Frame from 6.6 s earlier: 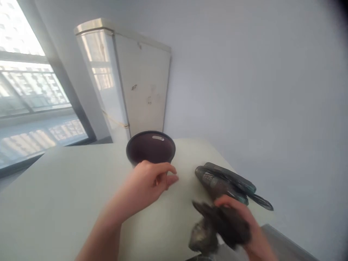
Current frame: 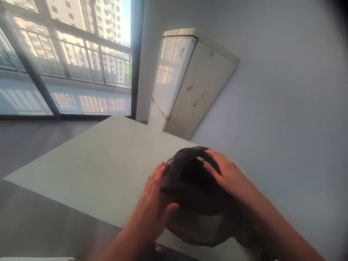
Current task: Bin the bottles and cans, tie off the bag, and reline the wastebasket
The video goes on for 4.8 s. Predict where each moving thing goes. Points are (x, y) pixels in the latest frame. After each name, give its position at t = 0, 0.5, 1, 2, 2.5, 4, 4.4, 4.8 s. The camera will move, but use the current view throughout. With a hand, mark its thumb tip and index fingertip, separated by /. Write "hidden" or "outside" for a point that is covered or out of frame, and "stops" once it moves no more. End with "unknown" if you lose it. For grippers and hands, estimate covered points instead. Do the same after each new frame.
translucent black trash bag: hidden (274, 234) (274, 234) (254, 221) (248, 217) (228, 208) (227, 208) (232, 217)
dark brown wastebasket: (193, 196) (191, 192) (187, 192) (176, 181) (186, 166) (186, 166) (187, 165) (208, 158)
black bin liner: (195, 199) (191, 195) (187, 193) (175, 180) (185, 167) (185, 167) (186, 166) (207, 157)
left hand: (174, 201)/(164, 169) (167, 173)/(170, 162) (165, 175)/(169, 174) (162, 199)/(155, 178) (174, 201)/(164, 184) (223, 224)/(221, 216) (183, 194)/(168, 175) (205, 179)/(193, 162)

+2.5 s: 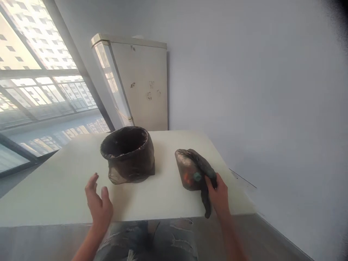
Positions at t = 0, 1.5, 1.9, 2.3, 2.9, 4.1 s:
translucent black trash bag: (193, 171) (182, 172) (178, 172) (181, 177) (192, 190) (125, 181)
dark brown wastebasket: (129, 154) (129, 154) (129, 153) (152, 140) (173, 135) (173, 135)
black bin liner: (129, 156) (129, 156) (129, 153) (152, 140) (172, 136) (172, 136)
left hand: (114, 184)/(102, 175) (161, 185)/(159, 179) (131, 177)/(115, 168) (155, 157)/(143, 148) (159, 175)/(160, 172) (112, 185)/(113, 180)
right hand: (205, 177)/(205, 176) (199, 177)/(198, 175) (194, 180)/(193, 176) (198, 182)/(198, 183) (209, 206)/(206, 206) (148, 184)/(148, 170)

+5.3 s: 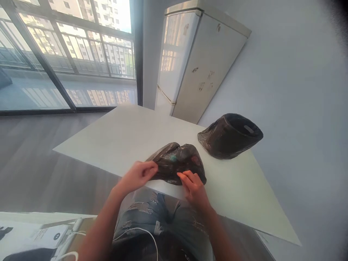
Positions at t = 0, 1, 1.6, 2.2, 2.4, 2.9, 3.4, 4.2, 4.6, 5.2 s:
translucent black trash bag: (177, 164) (181, 162) (176, 160) (180, 164) (177, 156) (173, 163) (171, 170) (178, 168) (182, 159) (182, 159)
clear bottle with teal cap: hidden hidden (168, 160) (209, 161) (200, 164) (133, 127) (141, 122) (142, 119) stops
clear bottle with teal cap: hidden hidden hidden hidden hidden (159, 174) (161, 173) (169, 174) (179, 172) (174, 169)
left hand: (153, 170)/(153, 174) (172, 171)/(175, 168) (150, 157)/(156, 150) (160, 161)/(168, 156) (169, 174)/(169, 156) (142, 135)/(132, 128) (146, 133)/(140, 129) (154, 182)/(157, 180) (177, 189)/(170, 161) (177, 178)/(170, 159)
right hand: (183, 179)/(177, 174) (188, 176)/(177, 169) (177, 163)/(167, 154) (206, 167)/(215, 155) (204, 170)/(207, 156) (189, 160)/(185, 154) (165, 167)/(157, 159) (172, 169)/(164, 164) (177, 178)/(178, 166) (178, 176)/(186, 153)

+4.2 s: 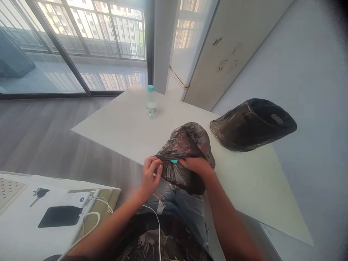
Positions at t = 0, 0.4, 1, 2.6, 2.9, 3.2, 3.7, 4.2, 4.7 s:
translucent black trash bag: (186, 156) (192, 147) (192, 147) (192, 147) (186, 165) (185, 161) (209, 167) stops
clear bottle with teal cap: (176, 161) (187, 160) (182, 157) (125, 124) stops
orange soda can: hidden hidden hidden (186, 182) (160, 123) (165, 120) (170, 120) stops
left hand: (161, 167)/(163, 165) (184, 177)/(178, 149) (184, 166)/(178, 147) (175, 193)/(180, 159) (168, 130)/(160, 118) (171, 127)/(165, 119) (194, 156)/(195, 148) (205, 164)/(212, 152) (198, 142)/(202, 132)
right hand: (180, 156)/(171, 151) (185, 167)/(186, 155) (187, 165)/(198, 141) (178, 188)/(189, 161) (190, 159)/(182, 160) (196, 165)/(195, 161) (197, 165)/(191, 165) (214, 151)/(214, 145) (247, 161)/(230, 152)

